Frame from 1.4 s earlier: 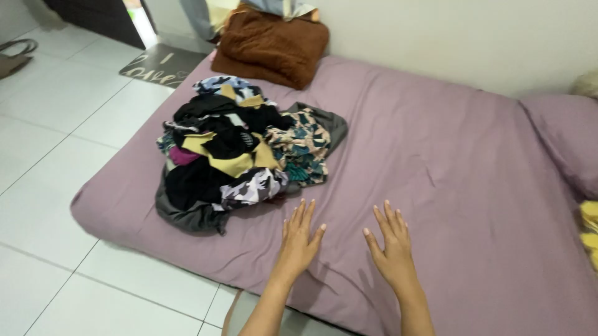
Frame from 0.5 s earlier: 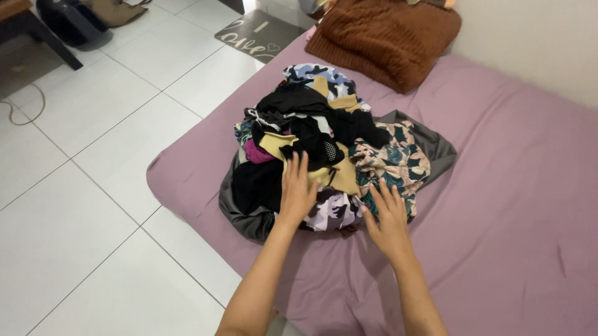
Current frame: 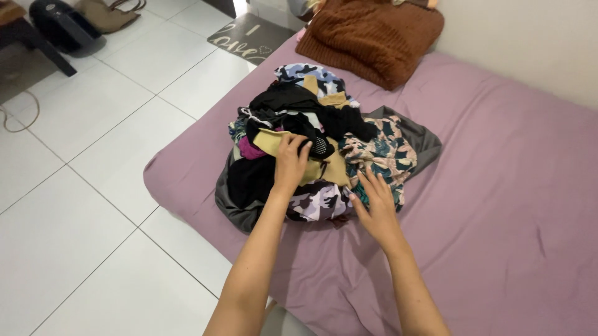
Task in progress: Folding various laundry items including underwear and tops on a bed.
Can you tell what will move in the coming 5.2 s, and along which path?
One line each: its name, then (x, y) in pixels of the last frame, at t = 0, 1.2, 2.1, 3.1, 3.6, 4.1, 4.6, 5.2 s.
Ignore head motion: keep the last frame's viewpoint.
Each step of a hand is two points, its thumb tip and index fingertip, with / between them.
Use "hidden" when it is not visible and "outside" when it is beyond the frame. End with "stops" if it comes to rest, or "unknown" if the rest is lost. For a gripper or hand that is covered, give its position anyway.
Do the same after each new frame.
black underwear: (300, 140) (538, 307) (546, 333) (541, 318) outside (595, 315) outside outside
left hand: (310, 143)/(306, 138) (465, 253)/(464, 246) (594, 297)/outside outside (542, 255)/(551, 241) (463, 217)/(491, 230) (478, 223)/(461, 199) (447, 279)/(442, 247)
right hand: (352, 197)/(359, 173) outside (577, 307)/(582, 299) (517, 298)/(528, 274) outside outside outside outside

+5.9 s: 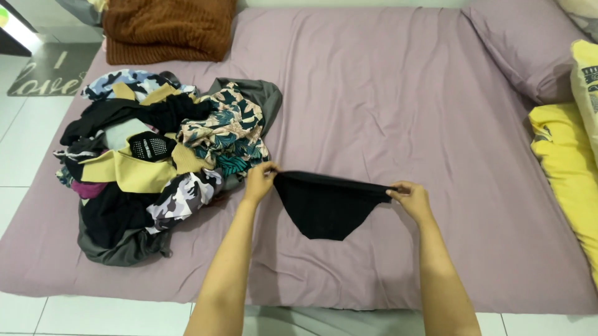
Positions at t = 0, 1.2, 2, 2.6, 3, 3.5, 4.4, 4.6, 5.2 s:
black underwear: (329, 202) (328, 223) (341, 198) (346, 197) (346, 206) (408, 206) (473, 199) (488, 210) (488, 210)
left hand: (274, 172)/(277, 166) (312, 227)/(326, 201) (325, 189)/(328, 177) (332, 183)/(341, 180) (337, 180)/(329, 175) (384, 191)/(375, 184) (445, 195)/(435, 180) (425, 204)/(418, 181) (256, 188)/(241, 166)
right hand: (387, 193)/(389, 187) (333, 233)/(352, 211) (361, 205)/(356, 187) (361, 194)/(356, 182) (365, 191)/(354, 187) (409, 205)/(410, 194) (477, 205)/(496, 199) (435, 201)/(458, 185) (296, 196)/(300, 174)

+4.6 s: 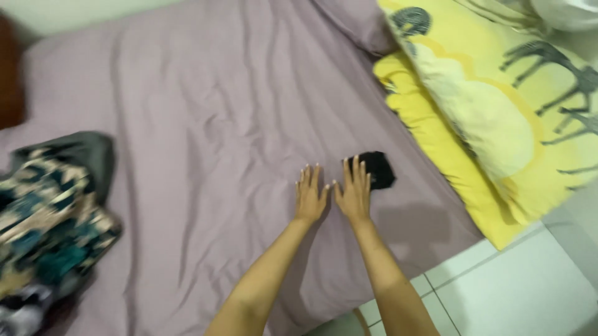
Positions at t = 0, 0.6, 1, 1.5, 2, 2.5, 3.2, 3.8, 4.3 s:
yellow sock with black toe: outside outside outside outside outside (197, 259) (244, 260) (239, 257) (248, 269)
yellow sock with black toe: hidden hidden hidden hidden hidden (170, 231) (170, 231) (170, 231) (223, 217)
left hand: (328, 186)/(315, 164) (128, 248)/(91, 235) (21, 269)/outside (33, 281)/(15, 276) (48, 253)/(61, 236) (228, 250)/(229, 231) (249, 242)/(244, 224) (198, 254)/(174, 241) (212, 232)/(214, 217)
right hand: (335, 181)/(350, 158) (186, 235)/(180, 208) (97, 257)/(81, 237) outside (78, 255)/(71, 235) (247, 187)/(242, 177) (259, 250)/(261, 229) (270, 243)/(275, 218) (228, 218)/(222, 219)

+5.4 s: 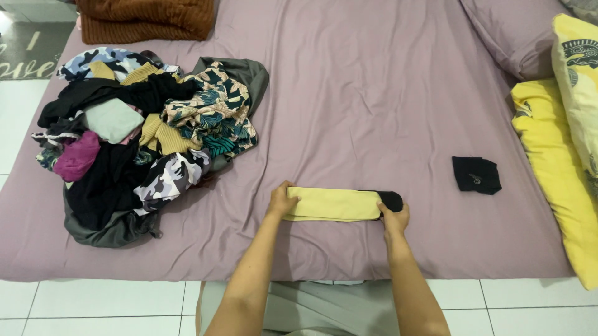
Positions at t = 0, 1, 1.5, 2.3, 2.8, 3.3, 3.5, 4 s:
yellow sock with black toe: (338, 214) (334, 219) (334, 214) (316, 211) (308, 210) (305, 208) (304, 209) (319, 203)
yellow sock with black toe: (340, 203) (336, 206) (334, 206) (316, 206) (309, 207) (307, 205) (306, 206) (320, 199)
left hand: (299, 198)/(293, 187) (285, 203)/(278, 196) (340, 221)/(344, 205) (329, 200)/(324, 192) (337, 200)/(327, 200) (299, 202)/(290, 195) (296, 206)/(284, 198) (305, 191)/(297, 182)
right hand: (379, 201)/(390, 197) (373, 209)/(380, 191) (375, 206)/(409, 209) (333, 220)/(338, 198) (333, 207)/(343, 199) (300, 231)/(300, 204) (299, 231)/(299, 208) (317, 200)/(326, 192)

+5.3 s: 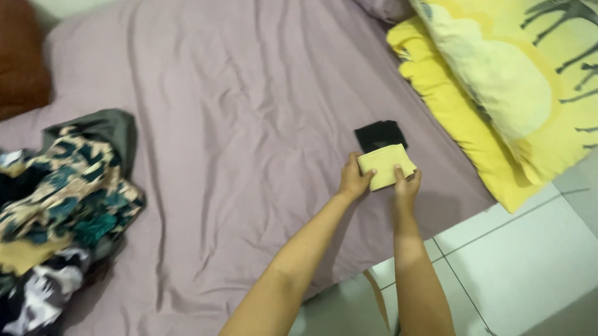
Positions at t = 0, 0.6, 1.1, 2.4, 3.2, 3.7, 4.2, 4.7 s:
yellow sock with black toe: (386, 166) (392, 173) (407, 190) stops
yellow sock with black toe: (386, 166) (392, 173) (407, 190) stops
magenta underwear: hidden hidden hidden outside (115, 323) (200, 251) (188, 241) (183, 255)
left hand: (375, 170)/(361, 155) (380, 177)/(367, 163) (326, 191)/(314, 171) outside (168, 261)/(169, 238) (184, 233)/(176, 220) (167, 217)/(153, 211) (135, 219)/(124, 218)
right hand: (399, 166)/(409, 163) (402, 171)/(416, 166) (331, 185)/(341, 164) (144, 235)/(133, 216) (179, 230)/(181, 222) (263, 206)/(250, 198) (266, 181)/(251, 173) (280, 169)/(283, 162)

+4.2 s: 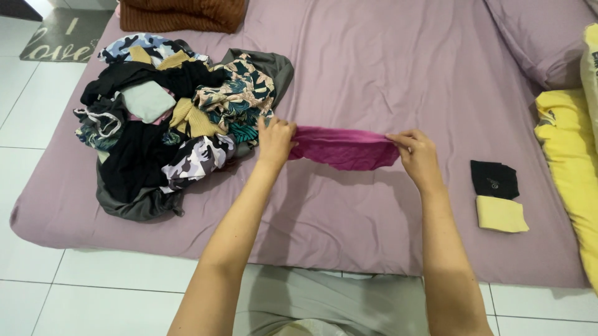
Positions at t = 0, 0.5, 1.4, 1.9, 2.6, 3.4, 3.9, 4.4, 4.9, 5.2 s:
magenta underwear: (344, 149) (345, 153) (324, 202) (319, 209) (343, 214) (345, 212) (330, 208) (326, 212) (360, 176) (392, 166)
left hand: (296, 143)/(291, 133) (284, 130)/(278, 125) (282, 223)/(274, 221) (284, 227)/(273, 205) (311, 201)/(302, 188) (332, 216)/(303, 188) (315, 200)/(310, 196) (321, 203)/(318, 193) (349, 147)/(352, 150) (384, 162)/(383, 151)
right hand: (394, 145)/(386, 133) (409, 140)/(417, 135) (362, 204)/(371, 205) (335, 177)/(332, 164) (320, 227)/(320, 204) (365, 215)/(385, 208) (321, 209)/(324, 199) (320, 210)/(329, 186) (368, 179)/(369, 171) (391, 174)/(401, 162)

